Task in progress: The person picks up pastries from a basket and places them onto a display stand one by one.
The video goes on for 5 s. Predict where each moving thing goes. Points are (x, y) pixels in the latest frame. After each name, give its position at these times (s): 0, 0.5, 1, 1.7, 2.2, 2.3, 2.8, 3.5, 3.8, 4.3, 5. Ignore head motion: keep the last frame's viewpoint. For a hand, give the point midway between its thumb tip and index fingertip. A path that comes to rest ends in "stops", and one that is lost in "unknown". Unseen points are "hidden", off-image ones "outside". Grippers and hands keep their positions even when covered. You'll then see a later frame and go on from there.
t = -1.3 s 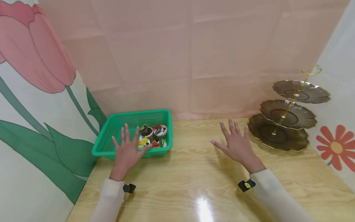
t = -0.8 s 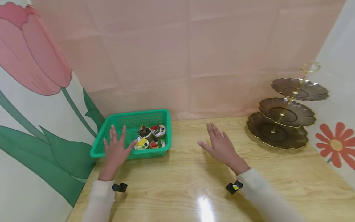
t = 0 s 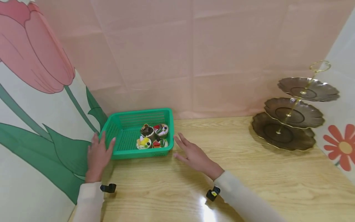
green plastic basket: (138, 133) (139, 134) (153, 134) (174, 136) (187, 137) (189, 137) (200, 137) stops
pink frosted fruit cupcake: (161, 131) (163, 131) (176, 131) (197, 134) (207, 135) (210, 136) (220, 136) stops
cream cupcake with red and green fruit: (160, 144) (162, 144) (176, 145) (198, 149) (210, 151) (212, 151) (224, 151) stops
cream cupcake with yellow fruit: (144, 143) (145, 144) (159, 144) (180, 148) (192, 149) (194, 149) (205, 149) stops
left hand: (115, 135) (114, 137) (129, 140) (151, 143) (164, 145) (166, 145) unknown
right hand: (181, 145) (178, 148) (194, 149) (218, 154) (231, 155) (233, 155) (245, 156) (244, 143) (236, 133) (226, 133) (224, 136)

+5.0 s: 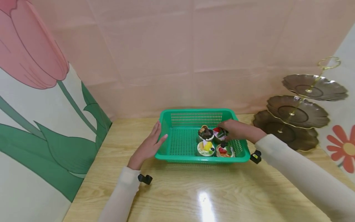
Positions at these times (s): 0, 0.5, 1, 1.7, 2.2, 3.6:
pink frosted fruit cupcake: (220, 134) (220, 134) (219, 135) (219, 133) (227, 123) (286, 88)
right hand: (226, 135) (226, 135) (226, 135) (227, 133) (235, 123) (290, 89)

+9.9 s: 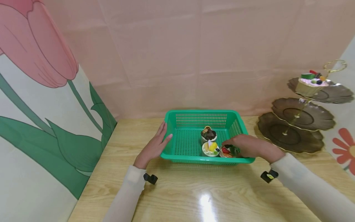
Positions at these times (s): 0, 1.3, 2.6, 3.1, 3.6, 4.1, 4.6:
cream cupcake with red and green fruit: (229, 150) (227, 148) (243, 132) (270, 119) (301, 104) (339, 88) (349, 87)
right hand: (235, 152) (235, 151) (251, 134) (278, 121) (312, 105) (351, 87) outside

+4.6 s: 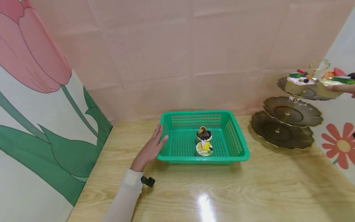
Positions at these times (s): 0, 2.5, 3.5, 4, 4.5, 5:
cream cupcake with red and green fruit: (333, 84) (322, 85) stops

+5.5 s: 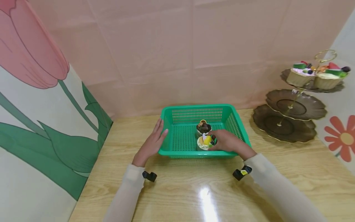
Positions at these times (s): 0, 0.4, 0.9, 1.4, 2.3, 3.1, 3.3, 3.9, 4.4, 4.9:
cream cupcake with yellow fruit: (206, 142) (208, 139) (216, 133) (226, 126) (254, 108) (274, 99) (276, 99) (284, 98) (286, 99) (287, 99)
right hand: (214, 144) (216, 141) (224, 134) (236, 126) (263, 107) (282, 99) (285, 99) (289, 100) (291, 101) (293, 102)

